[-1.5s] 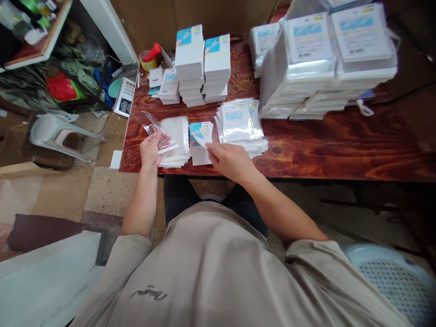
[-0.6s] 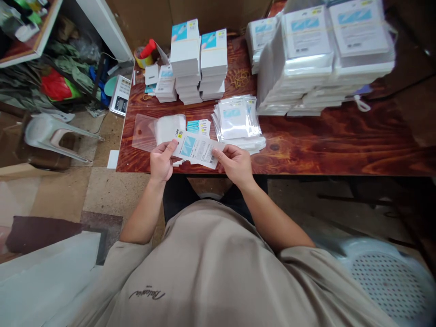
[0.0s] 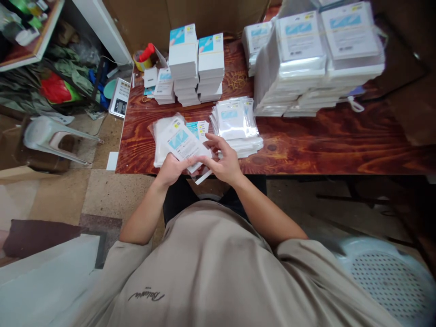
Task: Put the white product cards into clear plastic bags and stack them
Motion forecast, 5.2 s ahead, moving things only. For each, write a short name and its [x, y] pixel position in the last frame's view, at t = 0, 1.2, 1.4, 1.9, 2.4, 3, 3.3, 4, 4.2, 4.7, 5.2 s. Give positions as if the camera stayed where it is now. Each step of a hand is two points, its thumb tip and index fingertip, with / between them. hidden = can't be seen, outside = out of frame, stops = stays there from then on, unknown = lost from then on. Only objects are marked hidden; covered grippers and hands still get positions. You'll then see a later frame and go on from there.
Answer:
white product card: [184, 145] [233, 119] [233, 119] [233, 119] [233, 119] [233, 119] hidden hidden hidden hidden hidden
clear plastic bag: [184, 145] [234, 119] [234, 119] [234, 119] [234, 119] [234, 119] hidden hidden hidden hidden hidden
white product card: hidden [209, 134] [192, 151] [202, 141] [193, 143] [179, 146] [229, 120] stops
clear plastic bag: hidden [151, 123] [155, 120] [151, 123] [147, 135] [179, 146] [230, 121] stops
clear plastic bag: hidden hidden hidden hidden hidden hidden [169, 137] [158, 139] [148, 123] [153, 123] [156, 125]
left hand: [200, 158]/[198, 151] [156, 126]/[157, 131] [164, 127]/[164, 132] [172, 134]/[170, 138] [166, 136]/[165, 138] [194, 155]/[190, 143] [166, 138]/[154, 135] [156, 141]/[151, 142] [150, 133]/[149, 133] [162, 128]/[159, 134] [177, 139]/[171, 140]
right hand: [197, 155]/[204, 136] [217, 142]/[215, 148] [211, 145]/[210, 153] [217, 143]/[213, 149] [212, 148]/[214, 160] [196, 151]/[205, 139] [235, 129]/[243, 120] [202, 160]/[203, 164] [213, 146]/[208, 146] [210, 148]/[209, 151] [217, 145]/[214, 147]

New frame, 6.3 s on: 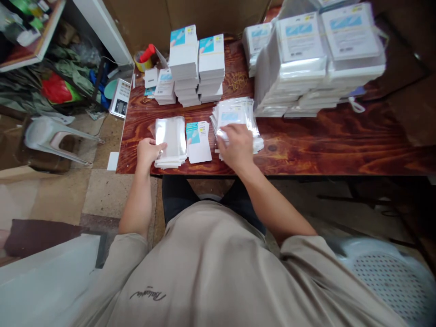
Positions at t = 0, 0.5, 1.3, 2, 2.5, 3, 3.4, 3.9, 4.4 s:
white product card: [198, 142] [197, 141] [197, 144] [179, 135] [231, 119] stops
clear plastic bag: [170, 139] [148, 130] [159, 124] [179, 136] [231, 120] stops
white product card: hidden hidden hidden hidden [198, 142] [197, 140] [192, 149] [187, 147] [178, 145]
clear plastic bag: hidden hidden hidden hidden [169, 138] [163, 135] [155, 131] [157, 131] [177, 144]
left hand: [165, 145]/[157, 145] [153, 138]/[154, 143] [177, 137]/[175, 140] [193, 154]/[191, 152] [166, 145]/[156, 144] unknown
right hand: [217, 139]/[218, 131] [204, 154]/[202, 155] [213, 147]/[214, 152] [195, 155]/[206, 154] [230, 129]/[238, 120] [203, 157]/[202, 160] [207, 143]/[206, 151] [205, 151]/[205, 159] [193, 157]/[204, 162]

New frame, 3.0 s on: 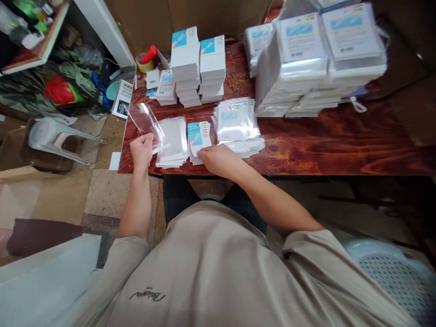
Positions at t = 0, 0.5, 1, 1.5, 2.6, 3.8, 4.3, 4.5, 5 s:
white product card: [199, 140] [194, 148] [190, 146] [181, 144] [232, 118] [232, 118] [232, 118] [232, 118] hidden
clear plastic bag: [166, 134] [158, 129] [160, 129] [180, 143] [233, 119] [233, 119] [233, 119] [233, 119] hidden
white product card: hidden hidden hidden hidden [200, 139] [192, 151] [182, 137] [193, 139] [234, 120]
clear plastic bag: hidden hidden hidden hidden hidden [162, 125] [181, 137] [193, 142] [235, 121]
right hand: [205, 157]/[204, 159] [209, 143]/[209, 151] [208, 150]/[207, 159] [196, 157]/[206, 161] [205, 155]/[204, 157] [205, 161]/[208, 166] [197, 155]/[208, 159] [208, 144]/[214, 136] [206, 149]/[208, 140]

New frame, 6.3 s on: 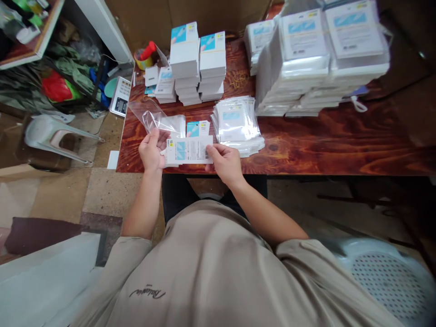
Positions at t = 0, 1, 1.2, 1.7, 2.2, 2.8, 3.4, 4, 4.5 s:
white product card: [189, 150] [191, 147] [180, 141] [219, 115] [238, 117] stops
clear plastic bag: [150, 120] [150, 131] [170, 138] [220, 116] [239, 118] stops
white product card: hidden hidden hidden [197, 138] [197, 138] [207, 126] [205, 142] [192, 146] [177, 143]
clear plastic bag: hidden hidden hidden hidden [167, 139] [148, 132] [161, 136] [151, 131] [176, 143]
left hand: [157, 128]/[161, 132] [174, 138]/[171, 139] [189, 146]/[186, 145] [174, 139]/[169, 138] [159, 147]/[149, 143] [156, 132]/[154, 137] [176, 134]/[172, 138] [177, 141]/[174, 139] [190, 146]/[187, 140]
right hand: [207, 144]/[206, 153] [202, 155]/[207, 167] [194, 152]/[200, 163] [229, 126]/[235, 115] [195, 159]/[197, 150] [219, 135]/[215, 139] [221, 140]/[218, 144] [205, 153]/[206, 165] [192, 157]/[202, 165]

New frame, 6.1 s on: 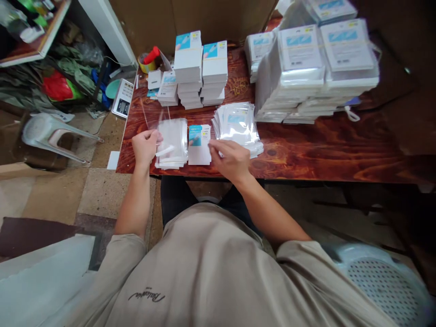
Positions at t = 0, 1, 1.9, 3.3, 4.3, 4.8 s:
white product card: [214, 137] [191, 141] [236, 124] [236, 124] hidden hidden
clear plastic bag: [156, 123] [191, 141] [237, 125] [237, 125] hidden hidden
white product card: hidden hidden [200, 143] [196, 140] [233, 120] [231, 123]
clear plastic bag: hidden hidden [165, 136] [194, 138] [233, 121] [231, 124]
left hand: [158, 131]/[160, 135] [196, 153]/[196, 153] [160, 140]/[158, 147] [200, 153]/[200, 155] unknown
right hand: [211, 146]/[207, 148] [201, 165]/[214, 155] [199, 167]/[203, 161] [204, 161]/[209, 171] [225, 129]/[236, 118] [197, 167]/[201, 160]

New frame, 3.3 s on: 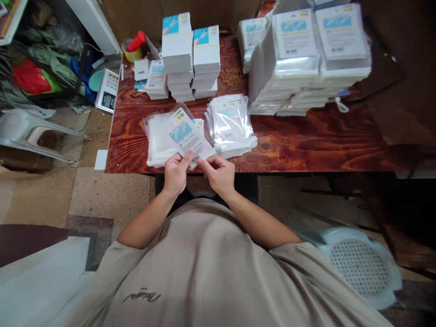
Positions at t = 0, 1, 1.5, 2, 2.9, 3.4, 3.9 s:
white product card: [189, 137] [226, 114] [225, 117] [225, 117] [225, 117] hidden hidden
clear plastic bag: [186, 134] [227, 115] [225, 118] [225, 118] [225, 118] hidden hidden
white product card: hidden [193, 141] [194, 139] [195, 146] [184, 133] [225, 113] [225, 113]
clear plastic bag: hidden hidden [147, 117] [147, 118] [185, 135] [226, 114] [226, 114]
right hand: [198, 158]/[203, 168] [218, 123]/[229, 111] [191, 164]/[194, 157] [215, 139]/[216, 156] [195, 138]/[203, 122] [203, 141]/[205, 132] [197, 157]/[197, 160]

